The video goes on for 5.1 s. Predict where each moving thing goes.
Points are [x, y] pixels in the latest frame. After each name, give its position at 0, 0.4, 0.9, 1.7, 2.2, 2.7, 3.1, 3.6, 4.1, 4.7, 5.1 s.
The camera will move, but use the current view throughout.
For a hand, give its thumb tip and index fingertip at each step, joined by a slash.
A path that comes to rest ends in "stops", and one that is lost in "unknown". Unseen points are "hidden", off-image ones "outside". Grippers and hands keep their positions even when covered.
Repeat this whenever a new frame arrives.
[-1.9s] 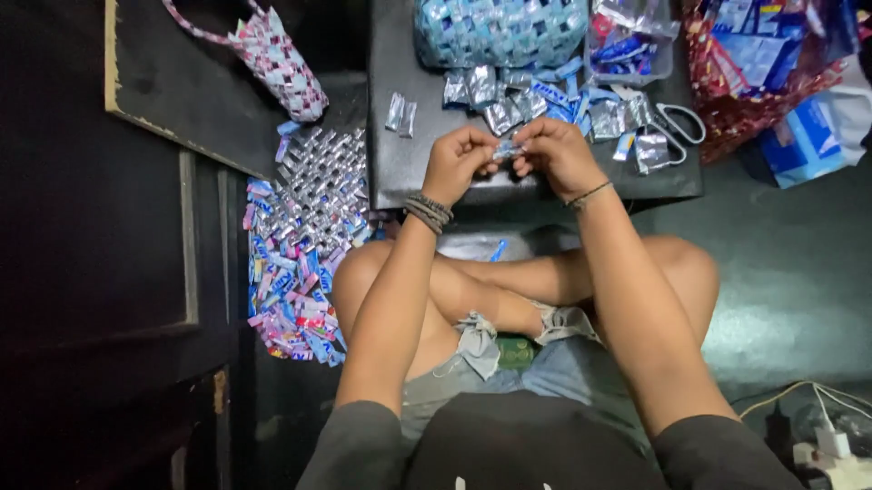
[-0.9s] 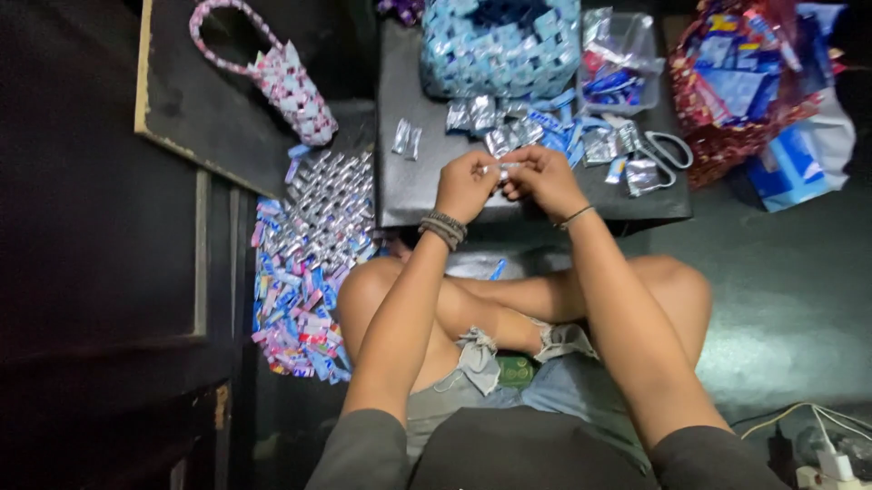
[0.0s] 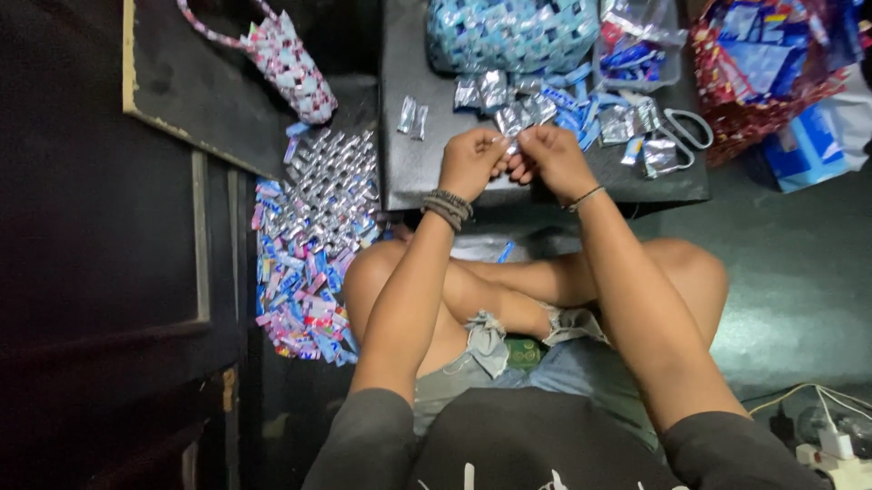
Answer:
small silver and blue foil wrapper: [512, 147] [512, 143] [507, 144] [503, 146] [502, 149] [502, 152] [494, 159] [505, 141] [509, 136] [520, 135] [520, 125]
left hand: [505, 140]/[508, 144] [495, 139]/[502, 139] [493, 131]/[504, 137] [497, 141]/[504, 141] [495, 146]/[495, 149] [490, 152]/[491, 151] [478, 152]/[479, 152] [487, 139]/[492, 138] [494, 136]/[497, 132] [515, 146]/[510, 142] [515, 141]/[508, 140]

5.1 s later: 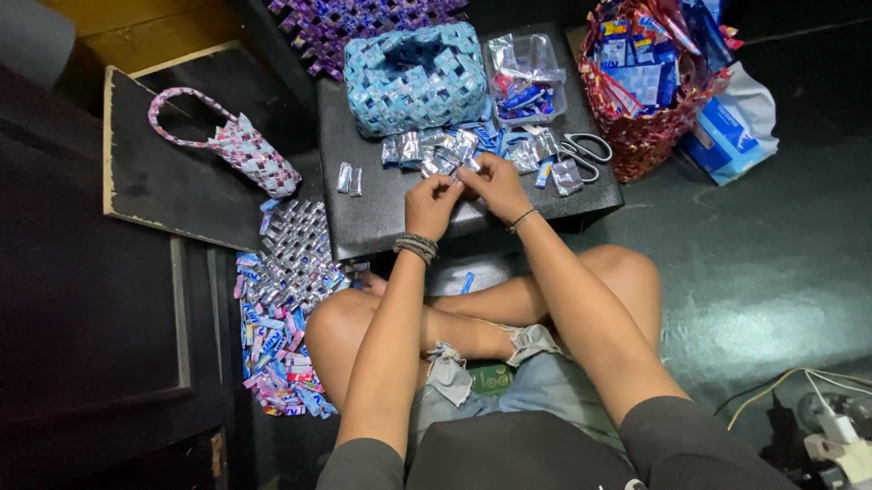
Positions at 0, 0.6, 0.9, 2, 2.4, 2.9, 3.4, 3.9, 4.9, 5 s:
small silver and blue foil wrapper: [463, 169] [458, 179] [458, 182] [455, 191] [445, 200] [445, 192] [440, 180] [441, 181] stops
left hand: [461, 183]/[455, 183] [454, 180]/[447, 168] [454, 181]/[450, 176] [445, 191]/[447, 184] [436, 202]/[436, 192] [427, 191]/[434, 185] [424, 180]/[429, 175] [433, 177]/[435, 183] [435, 181]/[438, 188] [434, 180]/[438, 191]
right hand: [462, 169]/[469, 173] [462, 180]/[465, 173] [453, 180]/[457, 175] [465, 187]/[462, 182] [450, 194]/[440, 186] [455, 184]/[446, 180] [449, 175]/[440, 167] [447, 175]/[441, 172] [444, 181]/[446, 178] [444, 181]/[447, 180]

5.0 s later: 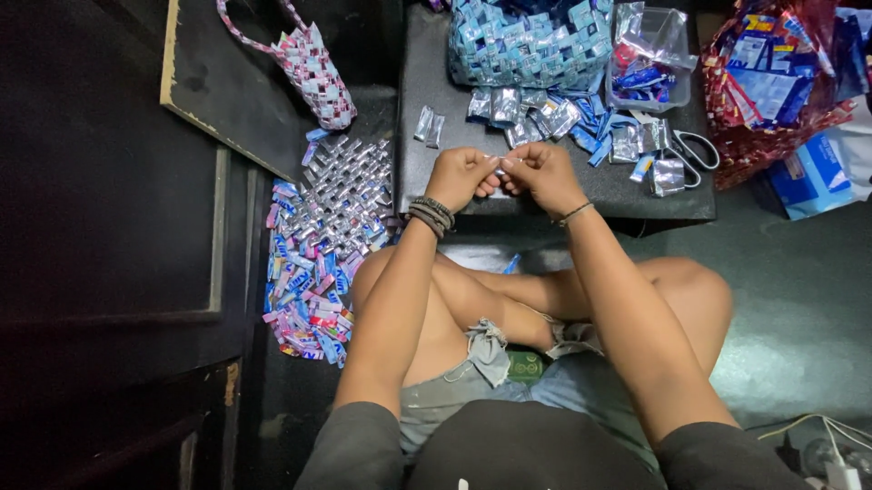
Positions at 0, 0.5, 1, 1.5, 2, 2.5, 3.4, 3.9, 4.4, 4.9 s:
small silver and blue foil wrapper: [500, 167] [509, 158] [507, 155] [499, 157] [502, 162] [496, 161] [497, 159] [502, 154] [539, 147] [511, 158]
left hand: [497, 158]/[495, 171] [497, 151]/[499, 162] [495, 150]/[496, 163] [489, 145]/[493, 167] [497, 154]/[495, 170] [490, 145]/[491, 173] [488, 154]/[495, 155] [489, 151]/[495, 150] [496, 157]/[501, 153] [501, 164]/[502, 147]
right hand: [504, 161]/[506, 161] [519, 145]/[515, 152] [515, 137]/[502, 147] [504, 154]/[509, 160] [502, 150]/[505, 161] [506, 151]/[508, 158] [508, 150]/[506, 154] [519, 146]/[512, 147] [554, 142]/[547, 139] [529, 145]/[521, 149]

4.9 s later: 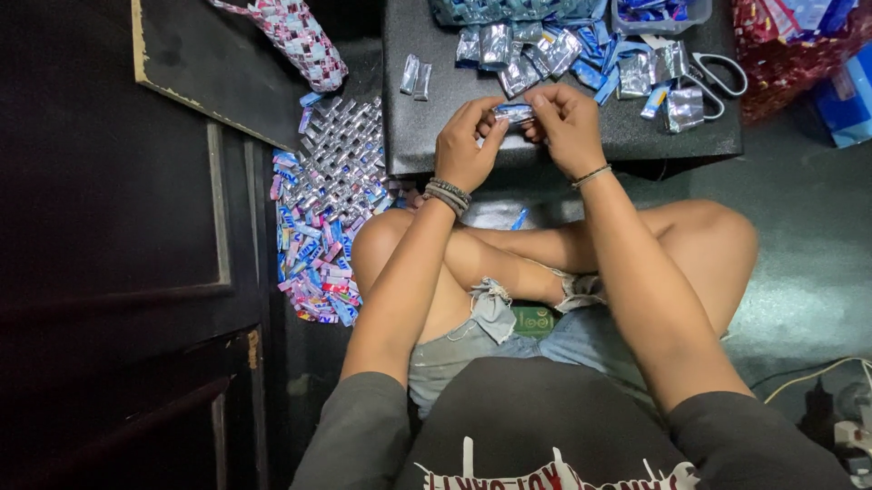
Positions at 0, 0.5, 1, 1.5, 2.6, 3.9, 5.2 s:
small silver and blue foil wrapper: [514, 113] [520, 112] [513, 101] [508, 104] [501, 102] [532, 124] [531, 138]
left hand: [503, 121]/[503, 102] [495, 110]/[499, 105] [501, 105]/[501, 86] [495, 103]/[492, 83] [491, 101]/[494, 80] [516, 134]/[513, 144] [518, 139]/[510, 147]
right hand: [535, 96]/[525, 101] [547, 97]/[543, 94] [530, 92]/[529, 91] [519, 99]/[522, 108] [507, 106]/[499, 102] [548, 116]/[536, 93] [553, 125]/[535, 117]

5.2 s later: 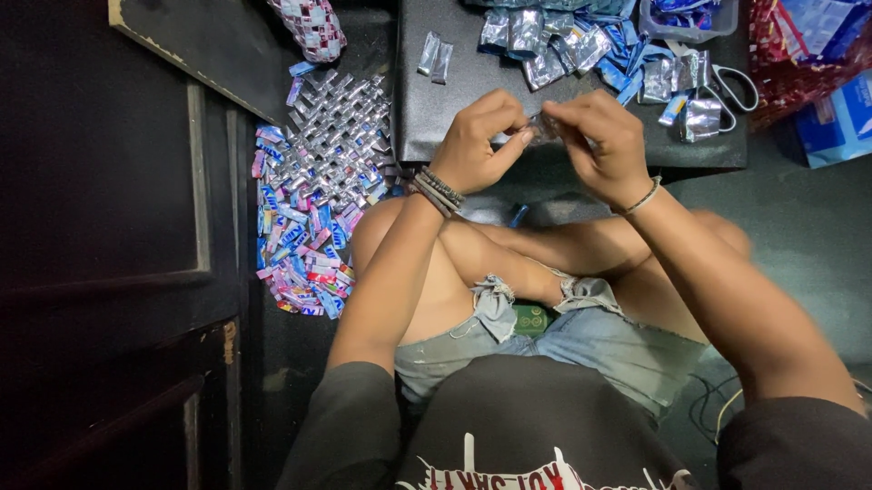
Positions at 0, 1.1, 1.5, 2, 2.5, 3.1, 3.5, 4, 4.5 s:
left hand: [529, 129]/[520, 137] [529, 135]/[522, 137] [528, 131]/[523, 134] [529, 139]/[522, 141] [543, 130]/[553, 120] [549, 128]/[532, 118] [536, 112]/[537, 110] [526, 120]/[525, 124] [533, 120]/[520, 126]
right hand: [562, 118]/[546, 108] [563, 119]/[554, 118] [553, 130]/[550, 112] [562, 135]/[556, 131] [572, 129]/[572, 130] [577, 120]/[574, 119] [561, 107]/[562, 116] [547, 121]/[548, 121] [553, 116]/[554, 118]

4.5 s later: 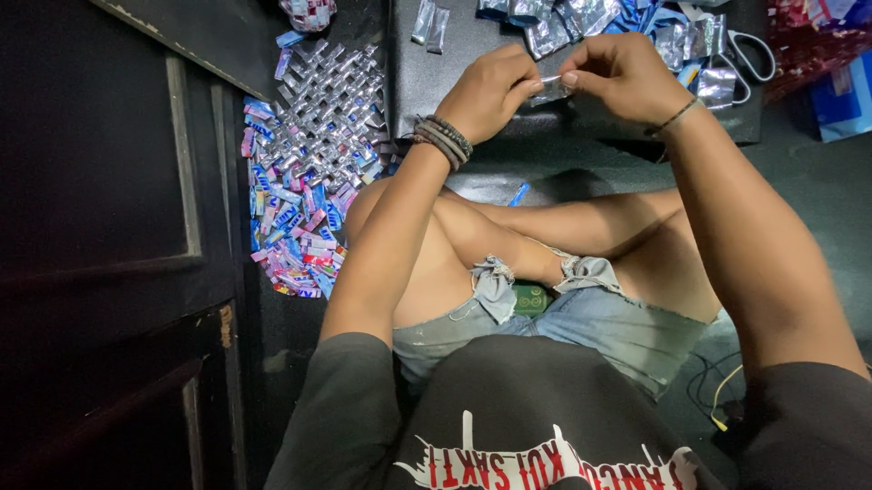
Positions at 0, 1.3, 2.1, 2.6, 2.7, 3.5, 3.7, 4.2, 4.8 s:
small silver and blue foil wrapper: [549, 90] [524, 57] [517, 65] [517, 73] [517, 71] [528, 85] [530, 87] [528, 82] [534, 65]
left hand: [540, 82]/[527, 89] [512, 53]/[511, 44] [510, 62]/[519, 47] [509, 64]/[519, 52] [508, 63]/[517, 49] [519, 70]/[524, 70] [521, 67]/[519, 83] [518, 63]/[511, 82] [520, 60]/[542, 56]
right hand: [562, 77]/[563, 80] [535, 56]/[537, 37] [528, 60]/[527, 59] [517, 68]/[533, 69] [522, 65]/[535, 71] [531, 67]/[534, 72] [530, 70]/[534, 79] [527, 74]/[527, 74] [548, 56]/[547, 64]

